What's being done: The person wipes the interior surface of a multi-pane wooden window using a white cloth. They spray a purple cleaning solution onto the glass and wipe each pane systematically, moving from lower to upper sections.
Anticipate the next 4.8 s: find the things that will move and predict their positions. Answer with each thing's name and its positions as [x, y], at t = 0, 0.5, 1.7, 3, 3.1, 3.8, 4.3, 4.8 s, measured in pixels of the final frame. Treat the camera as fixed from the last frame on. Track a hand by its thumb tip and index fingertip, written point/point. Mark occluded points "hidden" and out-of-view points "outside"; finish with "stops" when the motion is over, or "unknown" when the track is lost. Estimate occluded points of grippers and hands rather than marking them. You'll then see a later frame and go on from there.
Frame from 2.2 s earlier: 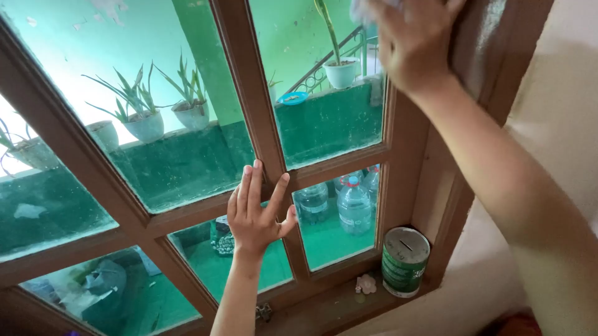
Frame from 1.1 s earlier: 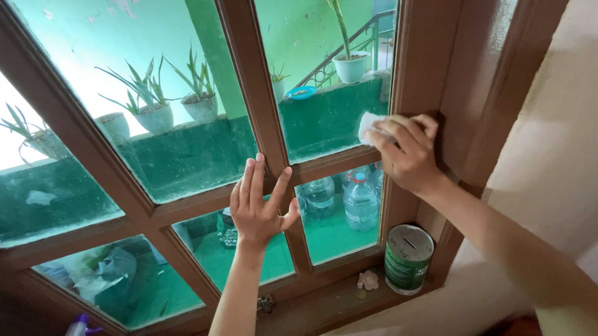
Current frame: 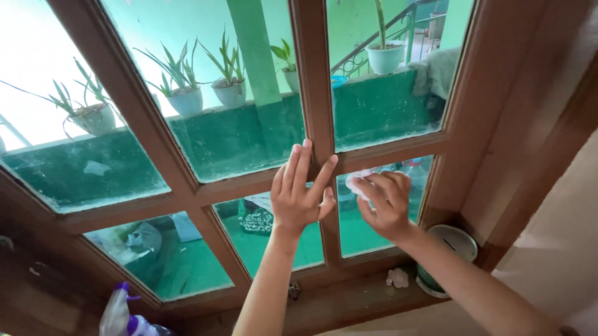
white cloth: [360, 182] [367, 178] [355, 207] [355, 239] [357, 244] [369, 213] [380, 185] [381, 243]
right hand: [361, 189]/[352, 180] [372, 181]/[362, 181] [349, 216]/[340, 215] [349, 246]/[343, 243] [346, 253]/[344, 251] [364, 220]/[356, 219] [376, 192]/[365, 193] [374, 252]/[368, 249]

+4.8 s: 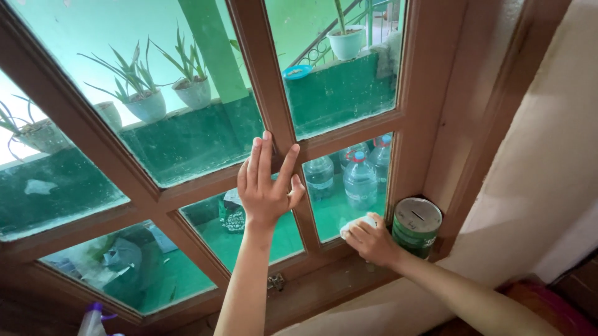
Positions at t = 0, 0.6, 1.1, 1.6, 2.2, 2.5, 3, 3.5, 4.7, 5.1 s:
white cloth: [356, 226] [365, 174] [388, 151] [385, 184] [370, 221] [343, 233] [338, 230] [383, 146] [386, 148] [358, 159]
left hand: [295, 175]/[300, 145] [295, 176]/[299, 146] [294, 176]/[300, 146] [294, 176]/[300, 148] [295, 176]/[300, 147] [293, 175]/[298, 147] [292, 174]/[297, 148] [294, 178]/[299, 148] [292, 182]/[299, 150] [262, 202]/[261, 171]
right hand: [351, 236]/[345, 234] [368, 185]/[356, 185] [385, 151]/[392, 153] [384, 188]/[392, 193] [370, 223]/[370, 226] [345, 235]/[342, 239] [346, 233]/[337, 234] [385, 149]/[382, 148] [388, 149]/[383, 144] [358, 161]/[354, 156]

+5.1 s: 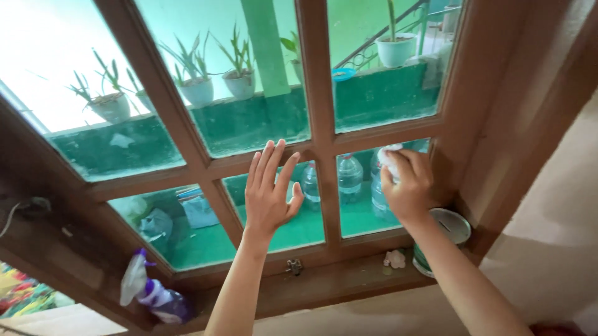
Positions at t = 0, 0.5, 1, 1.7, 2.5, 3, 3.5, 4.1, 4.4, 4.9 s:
white cloth: [390, 158] [346, 167] [348, 212] [332, 200] [249, 211] [264, 242] [238, 195] [177, 214] [179, 204] [183, 207]
purple spray bottle: [154, 294] [154, 294] [154, 294] [154, 294] [154, 294] [154, 294] [154, 294] [130, 312] [143, 311] [140, 297]
left hand: [296, 181]/[300, 154] [251, 198]/[245, 170] [245, 205]/[235, 179] [235, 225]/[238, 218] [220, 246]/[221, 242] [208, 254]/[205, 252] [205, 271]/[206, 267] [127, 323]/[120, 321] [153, 310]/[111, 324] [149, 297]/[133, 295]
right hand: [389, 160]/[386, 154] [344, 164]/[342, 162] [345, 214]/[341, 211] [329, 206]/[325, 201] [232, 220]/[229, 215] [253, 251]/[248, 247] [233, 203]/[223, 202] [169, 225]/[163, 225] [180, 206]/[165, 215] [183, 211]/[167, 217]

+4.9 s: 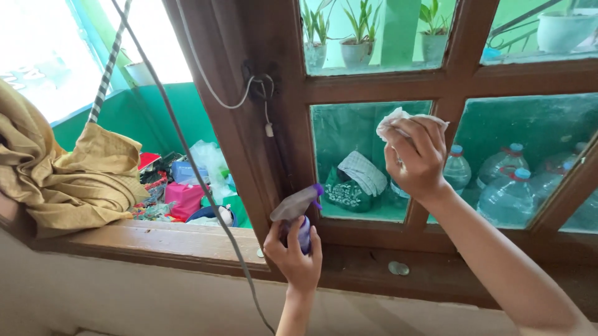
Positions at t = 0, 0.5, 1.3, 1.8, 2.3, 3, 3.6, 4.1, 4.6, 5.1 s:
white cloth: [402, 123] [399, 125] [354, 186] [326, 116] [367, 188] [360, 141] [333, 210] [383, 216] [398, 124] [396, 176]
left hand: [311, 226]/[300, 218] [313, 231]/[300, 219] [266, 227]/[241, 206] [245, 190]/[251, 174] [255, 201]/[256, 188] [326, 260]/[291, 242] [371, 271]/[346, 250] [382, 246]/[354, 220] [396, 229]/[371, 203] [395, 226]/[373, 203]
right hand: [394, 130]/[381, 131] [389, 132]/[378, 132] [341, 195]/[336, 195] [322, 121]/[320, 118] [357, 194]/[351, 192] [347, 150]/[349, 146] [326, 221]/[324, 220] [380, 230]/[373, 222] [405, 129]/[399, 131] [397, 182]/[393, 185]

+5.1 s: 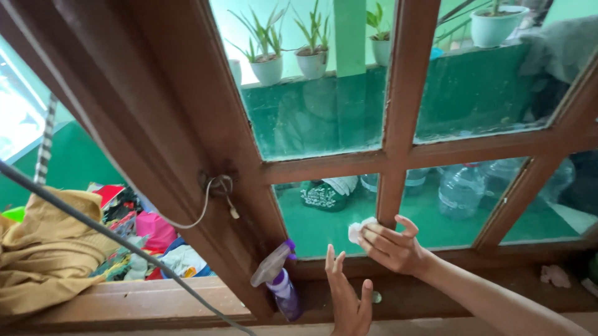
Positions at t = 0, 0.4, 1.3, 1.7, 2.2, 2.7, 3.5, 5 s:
white cloth: [362, 231] [363, 191] [358, 194] [321, 195] [348, 194] [435, 188] [412, 253] [435, 253]
left hand: [367, 277]/[344, 251] [370, 279]/[346, 253] [370, 283]/[346, 255] [376, 284]/[354, 257] [382, 287]/[358, 258] [416, 291]/[392, 256] [422, 288]/[397, 257] [415, 241]/[404, 217]
right hand: [364, 238]/[360, 240] [360, 195]/[362, 207] [358, 198]/[354, 204] [313, 201]/[315, 207] [351, 194]/[343, 206] [432, 190]/[420, 188] [407, 256]/[400, 255] [431, 266]/[431, 264]

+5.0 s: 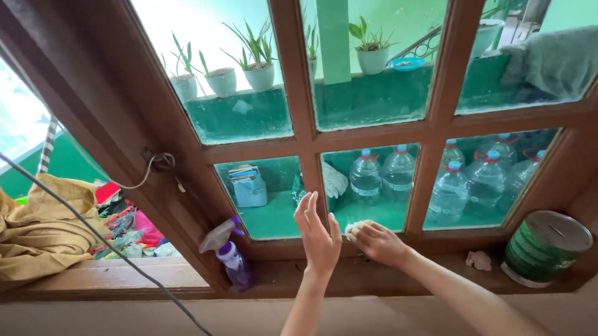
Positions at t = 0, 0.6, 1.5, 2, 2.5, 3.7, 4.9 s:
white cloth: [356, 230] [374, 160] [397, 169] [406, 185] [364, 167] [346, 212] [383, 186]
left hand: [328, 214]/[316, 192] [333, 216]/[323, 196] [343, 216]/[332, 196] [408, 204]/[422, 194] [372, 173]/[377, 166] [347, 222]/[352, 218] [379, 196]/[389, 190]
right hand: [351, 240]/[353, 239] [371, 164]/[366, 160] [405, 178]/[399, 172] [405, 194]/[410, 193] [431, 232]/[443, 229] [451, 237]/[450, 233] [459, 248]/[458, 245]

